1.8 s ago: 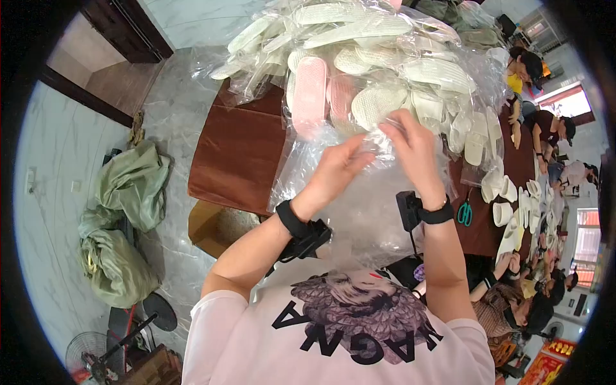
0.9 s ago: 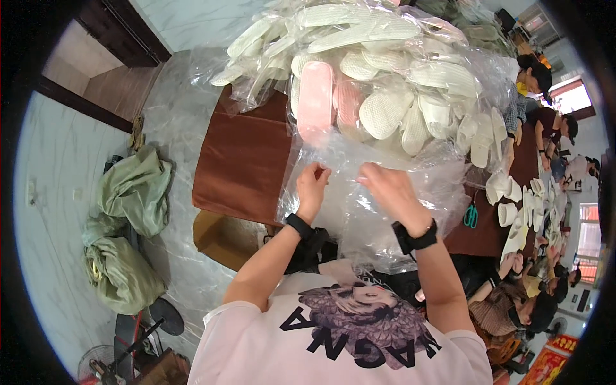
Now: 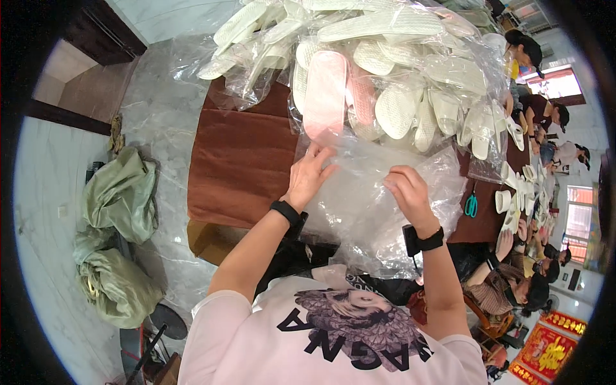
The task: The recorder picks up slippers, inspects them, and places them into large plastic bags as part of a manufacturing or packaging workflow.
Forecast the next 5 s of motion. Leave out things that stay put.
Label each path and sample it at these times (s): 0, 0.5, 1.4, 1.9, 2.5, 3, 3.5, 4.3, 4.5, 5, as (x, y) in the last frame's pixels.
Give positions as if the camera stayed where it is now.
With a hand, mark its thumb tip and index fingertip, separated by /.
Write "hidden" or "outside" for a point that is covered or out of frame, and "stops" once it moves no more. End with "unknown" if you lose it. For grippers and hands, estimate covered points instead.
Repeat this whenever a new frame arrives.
clear plastic bag: (375, 193) (373, 198) (375, 194) (372, 192) (370, 194) (354, 186) (363, 186) hidden hidden hidden
stack of clear plastic bags: (380, 207) (380, 207) (380, 207) (380, 207) (380, 207) (380, 207) (394, 189) (387, 197) (382, 194) (411, 201)
left hand: (334, 166)/(330, 156) (341, 163)/(345, 162) (344, 158)/(345, 158) (335, 177)/(334, 175) (334, 164)/(329, 149) (325, 172)/(323, 167) (307, 166)/(287, 149) (317, 200)/(329, 179) (314, 199)/(330, 178) (343, 209)/(356, 187)
right hand: (387, 185)/(390, 180) (365, 178)/(365, 156) (359, 174)/(358, 150) (365, 163)/(367, 154) (370, 159)/(370, 142) (355, 161)/(355, 147) (316, 144)/(315, 133) (381, 205)/(383, 182) (376, 200)/(377, 181) (451, 186)/(462, 183)

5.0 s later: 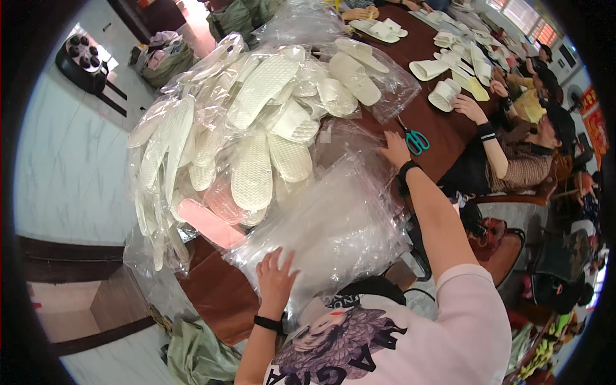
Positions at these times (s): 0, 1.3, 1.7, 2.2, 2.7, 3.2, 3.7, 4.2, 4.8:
stack of clear plastic bags: (322, 231) (306, 272) (306, 272) (306, 272) (306, 272) (300, 256) (310, 249) (319, 225) (320, 217)
small bunch of clear plastic bags: (351, 146) (341, 170) (313, 234) (315, 233) (312, 239) (311, 240) hidden hidden hidden
left hand: (298, 273)/(290, 252) (276, 247)/(277, 234) (261, 251)/(265, 238) (251, 262)/(261, 259) (256, 280)/(242, 269) (298, 278)/(280, 254) (295, 279)/(277, 256) (304, 251)/(284, 230) (302, 258)/(281, 237)
right hand: (380, 146)/(386, 132) (470, 182)/(477, 122) (359, 196)/(358, 197) (379, 178)/(372, 186) (372, 196)/(378, 196) (349, 250)/(333, 228) (374, 204)/(377, 194) (378, 167)/(378, 157) (343, 211)/(337, 207)

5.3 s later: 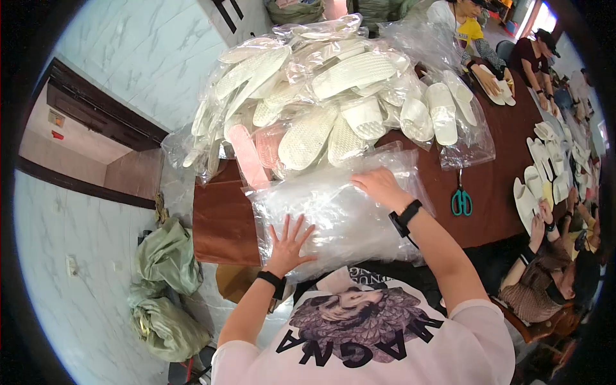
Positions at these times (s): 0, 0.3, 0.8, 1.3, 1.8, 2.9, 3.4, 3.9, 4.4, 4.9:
stack of clear plastic bags: (335, 214) (343, 209) (360, 200) (346, 193) stops
pair of white slippers: (442, 114) (442, 114) (442, 114) (442, 114) (465, 109) (345, 187) (355, 204) (338, 207) (336, 199) (367, 194)
clear slipper bag: (455, 132) (455, 132) (455, 132) (455, 132) (465, 105) (354, 193) (366, 206) (351, 208) (347, 201) (343, 201)
left hand: (317, 257)/(314, 224) (319, 256)/(315, 221) (316, 254)/(309, 218) (308, 249)/(302, 219) (291, 233)/(291, 219) (300, 204)/(305, 203) (296, 237)/(307, 225) (290, 223)/(298, 220) (298, 220)/(300, 219) (275, 213)/(282, 217)
right hand: (359, 185)/(354, 180) (360, 183)/(360, 178) (376, 239)/(368, 228) (425, 162)/(424, 165) (494, 104)/(492, 104) (390, 186)/(384, 179) (394, 186)/(388, 180) (374, 200)/(374, 190) (374, 187)/(368, 190) (399, 182)/(396, 190)

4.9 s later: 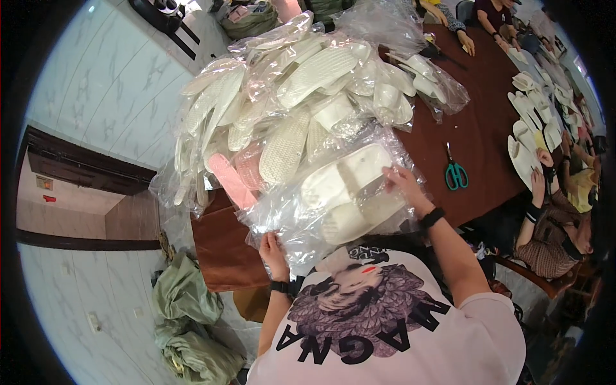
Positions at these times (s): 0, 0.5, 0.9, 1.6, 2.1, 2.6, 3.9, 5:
stack of clear plastic bags: (327, 202) (327, 202) (342, 198) (329, 202) stops
pair of white slippers: (354, 193) (424, 169) (464, 135) (493, 120) stops
white slipper: (392, 104) (392, 104) (392, 104) (387, 103) (401, 107) (310, 234) (337, 225) (311, 233)
white slipper: hidden hidden hidden hidden (385, 108) (324, 199) (360, 174) (335, 198)
clear slipper bag: (390, 102) (390, 102) (390, 102) (383, 98) (388, 102) (312, 221) (325, 208) (312, 226)
left hand: (270, 233)/(278, 235) (252, 239)/(250, 234) (315, 255)/(310, 223) (329, 251)/(327, 221) (331, 235)/(325, 211) (287, 223)/(301, 214) (295, 207)/(312, 198) (273, 238)/(283, 227)
right hand: (384, 173)/(382, 181) (458, 159)/(452, 159) (500, 144)/(494, 150) (390, 105)/(396, 86) (415, 77)/(413, 79) (348, 209)/(344, 208) (379, 188)/(374, 182) (355, 191)/(346, 188)

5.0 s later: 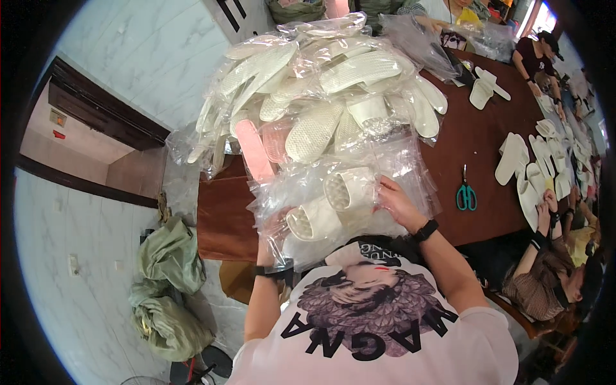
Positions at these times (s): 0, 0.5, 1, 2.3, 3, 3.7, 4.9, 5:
white slipper: (322, 218) (335, 227) (335, 220) (347, 217) (424, 159) (461, 142) stops
white slipper: (354, 189) (340, 189) (349, 184) (377, 172) (467, 136) (487, 153) stops
clear slipper bag: (325, 210) (325, 205) (324, 209) (334, 199) (342, 200) stops
left hand: (283, 213)/(295, 207) (295, 215)/(314, 214) (269, 229)/(267, 218) (279, 222)/(278, 218) (279, 220)/(276, 214) (275, 223)/(275, 219) (311, 237)/(299, 209) (314, 237)/(303, 208)
right hand: (375, 186)/(367, 182) (354, 208)/(345, 192) (357, 201)/(356, 187) (377, 194)/(371, 191) (472, 154)/(465, 149) (410, 177)/(412, 171) (361, 220)/(347, 190) (361, 220)/(348, 190)

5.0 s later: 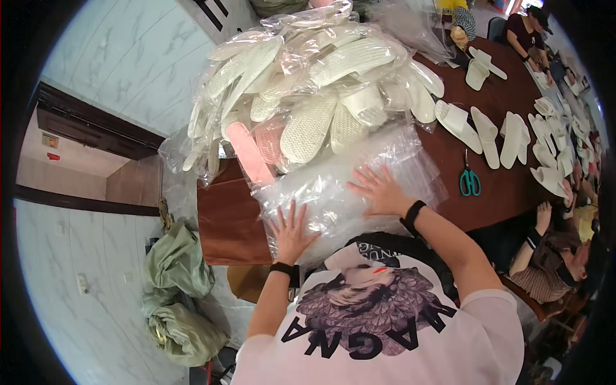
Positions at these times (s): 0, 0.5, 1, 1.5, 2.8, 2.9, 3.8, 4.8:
bagged pair of white slippers: (352, 62) (352, 62) (358, 62) (381, 52) (348, 199) stops
left hand: (318, 234)/(305, 206) (321, 235)/(308, 202) (306, 234)/(302, 211) (305, 227)/(302, 211) (306, 211)/(306, 205) (304, 209)/(307, 208) (298, 208)/(305, 207) (295, 207)/(304, 209)
right hand: (365, 214)/(348, 185) (381, 204)/(375, 182) (403, 60)/(406, 55) (425, 25)/(419, 18) (398, 180)/(402, 176) (395, 183)/(397, 179) (390, 179)/(391, 180) (384, 181)/(376, 186)

